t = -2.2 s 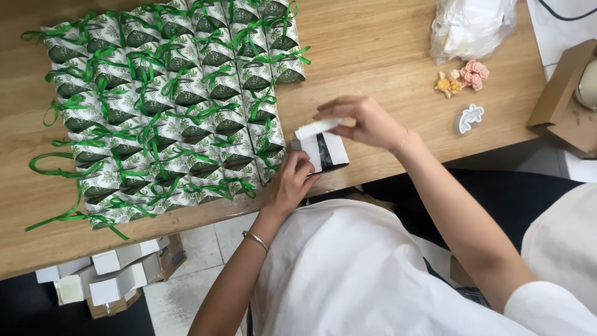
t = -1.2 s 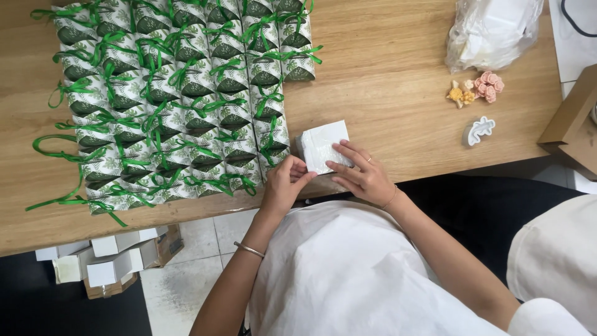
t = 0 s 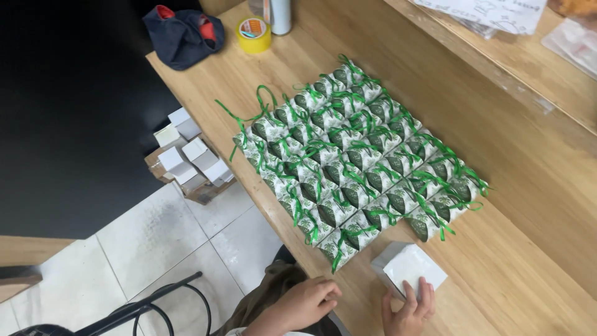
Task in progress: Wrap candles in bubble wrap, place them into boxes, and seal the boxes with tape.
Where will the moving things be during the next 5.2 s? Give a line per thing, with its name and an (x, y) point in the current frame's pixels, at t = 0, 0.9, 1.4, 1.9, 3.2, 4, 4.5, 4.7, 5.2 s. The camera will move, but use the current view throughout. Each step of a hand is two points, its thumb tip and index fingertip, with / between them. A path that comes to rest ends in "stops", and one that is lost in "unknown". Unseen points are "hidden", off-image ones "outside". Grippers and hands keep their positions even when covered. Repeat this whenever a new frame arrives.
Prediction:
white cardboard box with tape patch: (410, 269) (429, 280) (437, 286) stops
yellow tape roll: (254, 35) (254, 35) (260, 15) (238, 29) outside outside (470, 333) outside outside
small teal-handled scissors: (248, 35) (248, 35) (259, 20) hidden (411, 331) (464, 305) (449, 283) (460, 284) (471, 304)
left hand: (335, 303)/(335, 294) (261, 63)/(260, 40) (268, 44)/(268, 20) (242, 45)/(238, 36) outside/(412, 329) outside/(462, 312) outside/(452, 300) outside/(461, 296) outside/(463, 302)

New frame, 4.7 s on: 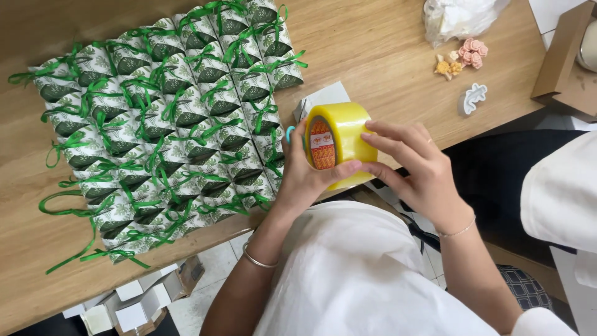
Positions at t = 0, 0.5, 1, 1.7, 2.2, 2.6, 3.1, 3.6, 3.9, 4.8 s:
yellow tape roll: (340, 146) (371, 142) (375, 147) (354, 140) (358, 139) (358, 141) (359, 140) (358, 138) (359, 138) (372, 172)
small teal-handled scissors: (293, 131) (320, 124) (330, 127) (312, 133) (313, 132) (314, 133) (317, 131) (315, 129) (317, 127) (334, 139)
left hand: (353, 164)/(313, 117) (382, 164)/(320, 117) (386, 171)/(322, 123) (378, 167)/(301, 127) (380, 170)/(305, 125) (379, 170)/(304, 124) (377, 173)/(306, 118) (377, 167)/(303, 120) (377, 168)/(306, 120) (362, 208)/(328, 139)
right hand: (365, 166)/(366, 135) (389, 139)/(384, 118) (384, 137)/(382, 131) (372, 133)/(373, 132) (376, 145)/(375, 136) (382, 151)/(382, 141) (379, 149)/(384, 143) (373, 144)/(373, 136) (379, 132)/(380, 134) (389, 113)/(390, 115)

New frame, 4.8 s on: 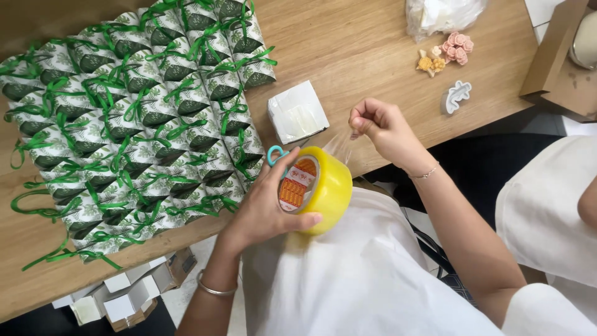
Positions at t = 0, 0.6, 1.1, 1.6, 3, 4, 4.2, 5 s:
white cardboard box with tape patch: (298, 113) (298, 113) (298, 113) (298, 113) (298, 113) (298, 113) (283, 122) (289, 126)
yellow tape roll: (314, 189) (287, 220) (286, 206) (282, 215) (304, 215) (306, 192) (304, 190) (304, 181)
small teal-handled scissors: (277, 154) (287, 178) (304, 203) hidden (279, 200) (281, 182) (282, 182) (281, 175)
left hand: (315, 220)/(287, 147) (262, 228)/(307, 181) (262, 179)/(299, 199) (275, 179)/(303, 182) (334, 214)/(278, 189) (318, 188)/(280, 173) (317, 188)/(280, 171) (315, 183)/(279, 166)
right hand: (353, 119)/(354, 122) (396, 162)/(386, 164) (364, 157)/(365, 154) (344, 233)/(325, 231) (303, 128)/(302, 127) (292, 124)/(291, 121) (287, 123)/(288, 106) (277, 124)/(274, 100)

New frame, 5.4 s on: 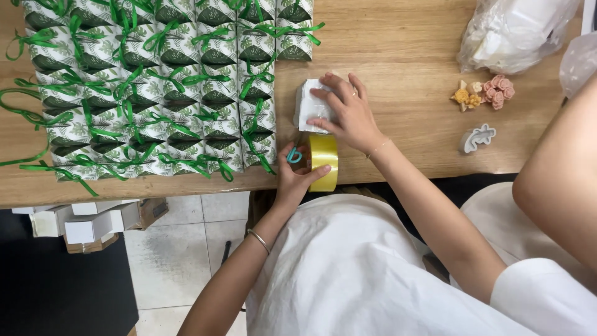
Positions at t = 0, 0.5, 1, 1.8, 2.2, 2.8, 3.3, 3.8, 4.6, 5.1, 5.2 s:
small teal-handled scissors: (295, 155) (291, 173) (336, 173) (385, 168) (360, 184) (358, 164) (351, 151) (344, 146) (340, 147) stops
left hand: (326, 169)/(294, 144) (318, 192)/(284, 160) (339, 207)/(331, 159) (380, 206)/(372, 166) (365, 184)/(362, 175) (332, 173)/(302, 147) (329, 184)/(304, 157) (332, 184)/(303, 156) (335, 187)/(306, 157) stops
right hand: (309, 122)/(314, 89) (328, 99)/(332, 76) (345, 178)/(337, 177) (371, 173)/(362, 155) (358, 195)/(373, 175) (365, 167)/(370, 167) (361, 154)/(371, 154) (352, 147)/(367, 144) (346, 147)/(351, 151) (345, 145)/(343, 148) (344, 145)/(342, 149)

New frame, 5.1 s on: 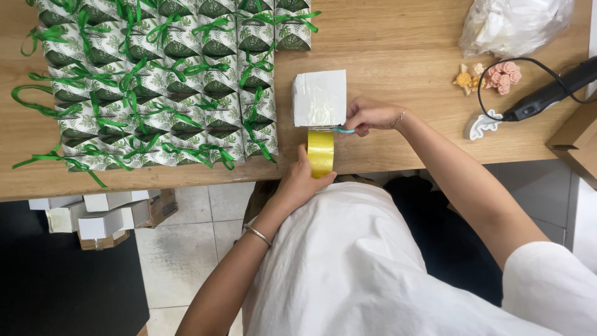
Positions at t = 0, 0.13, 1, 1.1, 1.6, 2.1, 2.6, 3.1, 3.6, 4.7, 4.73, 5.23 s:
white cardboard box with tape patch: (319, 98) (319, 98) (315, 92) (318, 91) (322, 91) (321, 86) outside outside outside stops
yellow tape roll: (321, 154) (320, 154) (317, 155) (317, 155) (317, 155) (317, 155) (325, 146) (317, 99) (305, 90) (287, 96) (286, 95) (295, 58)
small teal-handled scissors: (337, 129) (335, 129) (369, 117) (369, 116) (371, 112) (373, 108) stops
left hand: (335, 174)/(308, 146) (334, 175)/(308, 147) (318, 128)/(304, 75) (321, 123)/(320, 60) (321, 124)/(321, 60) (305, 117)/(309, 57) (345, 169)/(304, 116) (335, 121)/(291, 73) (331, 107)/(279, 69) (295, 139)/(242, 127) (289, 144)/(239, 132) (242, 222)/(224, 212)
right hand: (345, 133)/(343, 136) (344, 133)/(342, 137) (378, 124)/(380, 119) (379, 125)/(378, 122) (338, 120)/(347, 71) (333, 116)/(325, 64) (381, 3)/outside outside (370, 69)/(382, 45) (297, 109)/(297, 97) (296, 106)/(296, 94) (295, 79)/(300, 62)

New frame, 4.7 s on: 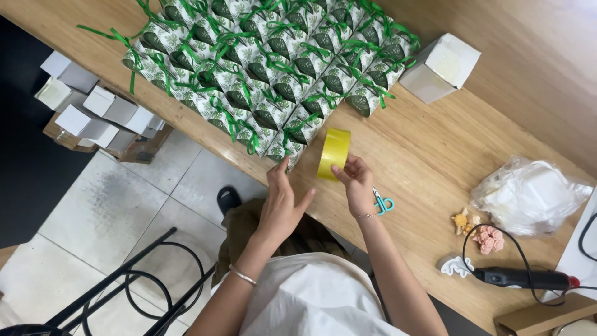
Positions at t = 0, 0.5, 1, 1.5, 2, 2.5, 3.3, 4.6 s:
yellow tape roll: (334, 154) (359, 133) (328, 152) stops
plain white cardboard box: (65, 69) (65, 69) (65, 69) (65, 69) (42, 92) (46, 96) outside (304, 227)
left hand: (314, 192)/(284, 155) (223, 225)/(214, 205) (140, 209)/(127, 200) (44, 211)/(38, 211) (47, 186)/(41, 187) unknown
right hand: (333, 166)/(338, 158) (343, 145)/(355, 137) (250, 85)/(250, 69) outside (30, 106)/(36, 81) (30, 109)/(26, 82) outside (344, 220)/(364, 211)

